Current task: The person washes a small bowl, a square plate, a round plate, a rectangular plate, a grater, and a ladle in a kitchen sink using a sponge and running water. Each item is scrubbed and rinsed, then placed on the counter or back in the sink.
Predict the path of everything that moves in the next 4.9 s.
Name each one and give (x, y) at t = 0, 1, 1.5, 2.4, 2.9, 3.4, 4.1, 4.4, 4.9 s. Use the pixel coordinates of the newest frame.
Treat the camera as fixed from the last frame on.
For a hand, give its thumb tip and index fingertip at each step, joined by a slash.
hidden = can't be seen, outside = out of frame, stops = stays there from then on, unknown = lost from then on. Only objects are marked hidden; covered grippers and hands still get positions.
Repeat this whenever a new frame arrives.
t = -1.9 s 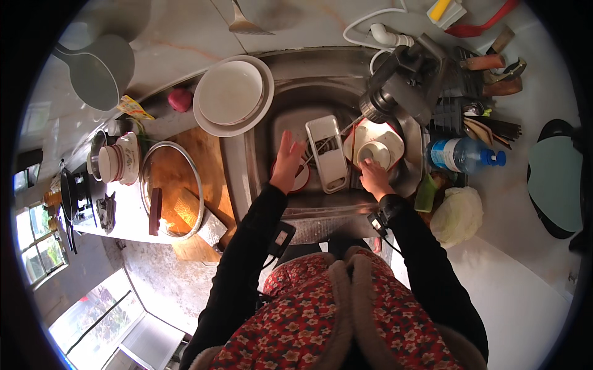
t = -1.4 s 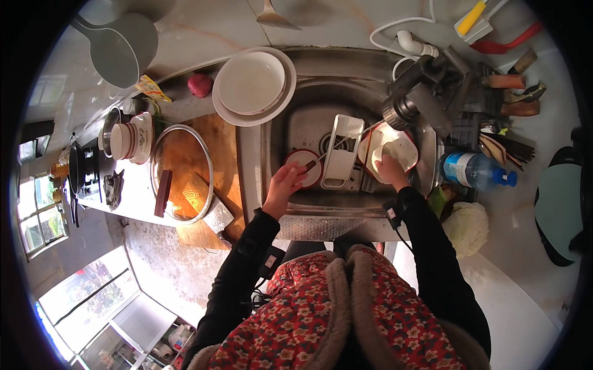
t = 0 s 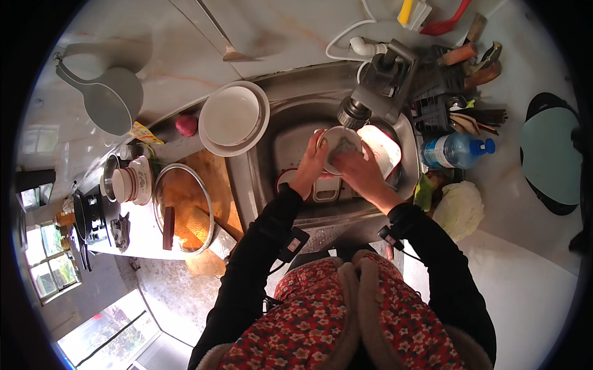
gray dish sponge: (342, 151) (358, 169) (329, 135) (343, 159) (343, 155) (343, 151) (338, 141) (336, 136) (333, 129)
left hand: (328, 140)/(325, 133) (308, 134)/(326, 134) (325, 139)/(335, 150) (332, 142)/(326, 141) (320, 136)/(321, 127) (328, 139)/(330, 132) (323, 143)/(338, 145) (316, 139)/(332, 137) (329, 148)/(336, 150)
right hand: (340, 169)/(334, 160) (368, 146)/(357, 151) (333, 140)/(333, 126) (335, 158)/(334, 150) (336, 168)/(331, 157) (338, 171)/(331, 161) (373, 139)/(354, 140) (368, 138)/(359, 138) (335, 132)/(337, 130)

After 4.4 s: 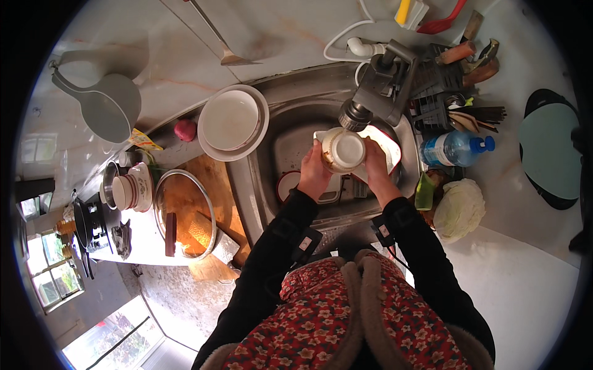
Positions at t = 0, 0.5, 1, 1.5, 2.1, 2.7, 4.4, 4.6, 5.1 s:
gray dish sponge: (336, 138) (333, 131) (374, 150) (392, 147) (389, 163) (390, 171) (331, 152) (331, 163) (346, 161)
small cream bowl: (344, 151) (340, 160) (287, 175) (299, 202) (303, 199) (303, 200) (297, 200) stops
square plate with red motif: (382, 149) (382, 149) (382, 149) (362, 152) (358, 158) (354, 163) (312, 173) (307, 165) (306, 158)
left hand: (316, 141)/(332, 139) (329, 150)/(336, 152) (292, 180)/(289, 178) (302, 206)/(298, 204) (294, 215)/(295, 214) (296, 213)/(300, 207) (324, 182)/(322, 167) (320, 182)/(318, 162) (315, 177)/(313, 159)
right hand: (368, 138)/(359, 139) (335, 134)/(337, 132) (373, 145)/(375, 142) (390, 150)/(395, 140) (387, 163)/(393, 153) (383, 169)/(391, 163) (328, 168)/(329, 151) (330, 185)/(329, 167) (347, 181)/(347, 164)

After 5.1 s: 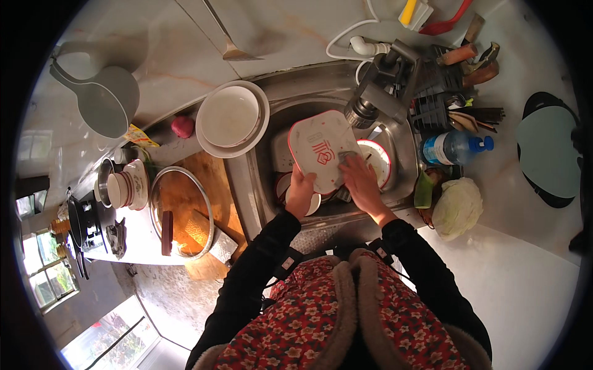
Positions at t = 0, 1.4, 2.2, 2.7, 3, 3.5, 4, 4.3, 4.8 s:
gray dish sponge: (346, 159) (363, 152) (384, 149) (366, 156) (368, 153) (374, 142) (375, 143) (389, 138) (361, 170)
square plate with red motif: (323, 151) (336, 149) (349, 140) (337, 143) (338, 142) (334, 147) (334, 153) (348, 144) (338, 151)
left hand: (315, 175)/(312, 156) (320, 172)/(321, 157) (341, 161)/(345, 152) (332, 175)/(333, 157) (323, 165)/(324, 149) (326, 173)/(330, 161) (324, 175)/(328, 164) (328, 155)/(332, 155) (315, 131)/(335, 138)
right hand: (346, 179)/(346, 163) (360, 150)/(357, 147) (377, 147)/(380, 142) (361, 151)/(361, 147) (362, 152)/(360, 151) (367, 142)/(361, 143) (372, 140)/(366, 142) (381, 140)/(384, 133) (364, 167)/(359, 153)

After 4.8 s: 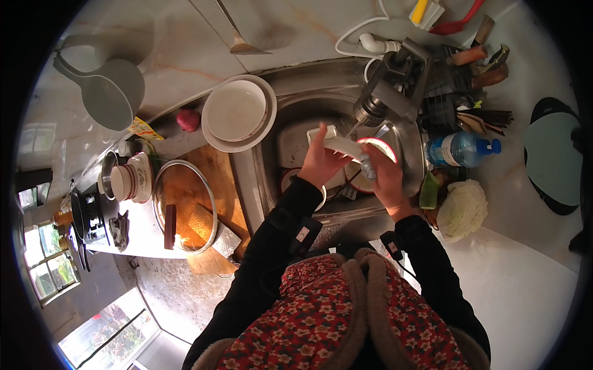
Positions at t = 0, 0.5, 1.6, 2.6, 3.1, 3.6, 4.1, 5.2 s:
gray dish sponge: (368, 168) (388, 160) (338, 149) (394, 131) (367, 135) (350, 139) (344, 132) (355, 141)
square plate with red motif: (345, 148) (330, 142) (344, 180) (354, 155) (349, 154) (344, 150) (341, 149) (335, 128)
left hand: (322, 127)/(343, 135) (327, 149)/(330, 141) (346, 179)/(351, 171) (325, 145)/(331, 145) (330, 159)/(338, 156) (328, 156)/(336, 152) (327, 151)/(335, 146) (314, 141)/(323, 133)
right hand: (371, 165)/(366, 150) (385, 170)/(386, 146) (335, 161)/(341, 132) (385, 127)/(380, 131) (366, 141)/(381, 123) (354, 148)/(349, 136) (346, 146)/(340, 134) (352, 166)/(350, 144)

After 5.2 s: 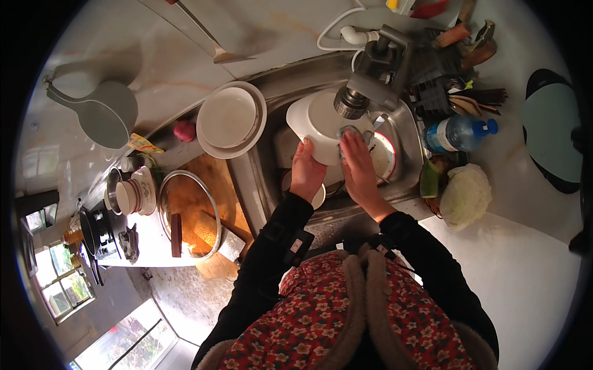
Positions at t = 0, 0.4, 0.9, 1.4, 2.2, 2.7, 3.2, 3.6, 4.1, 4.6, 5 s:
gray dish sponge: (347, 135) (368, 123) (337, 134) (388, 131) (349, 134) (323, 137) (368, 147) (389, 154) (386, 157) (383, 162) (364, 155)
square plate with red motif: (326, 125) (331, 137) (335, 152) (348, 140) (338, 127) (338, 138) (318, 144) (315, 144) (341, 164) (359, 159) (378, 155)
round red-rimmed plate: (381, 155) (381, 155) (381, 155) (381, 155) (381, 155) (381, 155) (368, 155) (367, 158) (387, 129) (349, 143) (333, 143)
left hand: (307, 139)/(315, 131) (306, 151)/(315, 143) (335, 161)/(337, 157) (347, 176)/(352, 159) (330, 150)/(332, 139) (329, 166)/(327, 146) (306, 167)/(303, 155) (301, 170)/(299, 160) (331, 174)/(332, 165) (339, 164)/(336, 153) (324, 167)/(321, 149)
right hand: (347, 160)/(343, 139) (369, 130)/(369, 117) (339, 144)/(343, 118) (378, 137)/(382, 123) (365, 135)/(367, 127) (330, 149)/(330, 131) (392, 148)/(396, 139) (389, 157)/(393, 155) (408, 123)/(411, 124) (375, 160)/(375, 160) (360, 152)/(358, 155)

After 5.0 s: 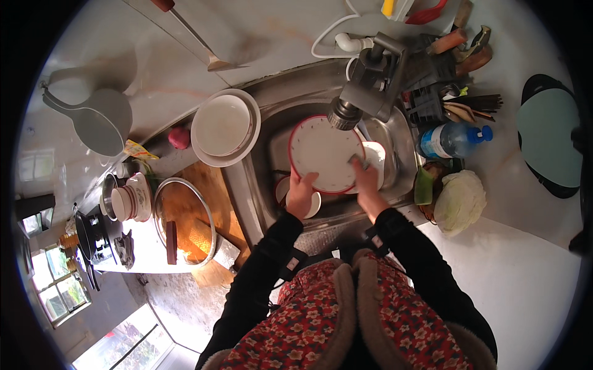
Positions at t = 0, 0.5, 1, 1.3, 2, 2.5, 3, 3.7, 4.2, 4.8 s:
gray dish sponge: (358, 162) (348, 162) (355, 152) (358, 153) (356, 155) (347, 159) (348, 162) (345, 165) (347, 175) (382, 144)
round red-rimmed plate: (326, 154) (322, 147) (325, 147) (327, 151) (324, 147) (321, 144) (321, 147) (318, 147) (314, 148) (343, 136)
left hand: (318, 175)/(315, 157) (314, 177)/(313, 162) (316, 178)/(317, 161) (318, 181)/(320, 166) (319, 176)/(317, 161) (314, 173)/(312, 157) (315, 176)/(311, 157) (313, 176)/(311, 160) (309, 177)/(309, 161) (319, 155)/(324, 150)
right hand: (354, 159)/(352, 162) (342, 157)/(346, 161) (344, 156)/(345, 160) (348, 154)/(351, 157) (344, 157)/(347, 158) (345, 155)/(345, 158) (344, 156)/(341, 159) (339, 158)/(338, 161) (340, 157)/(338, 160) (373, 139)/(374, 132)

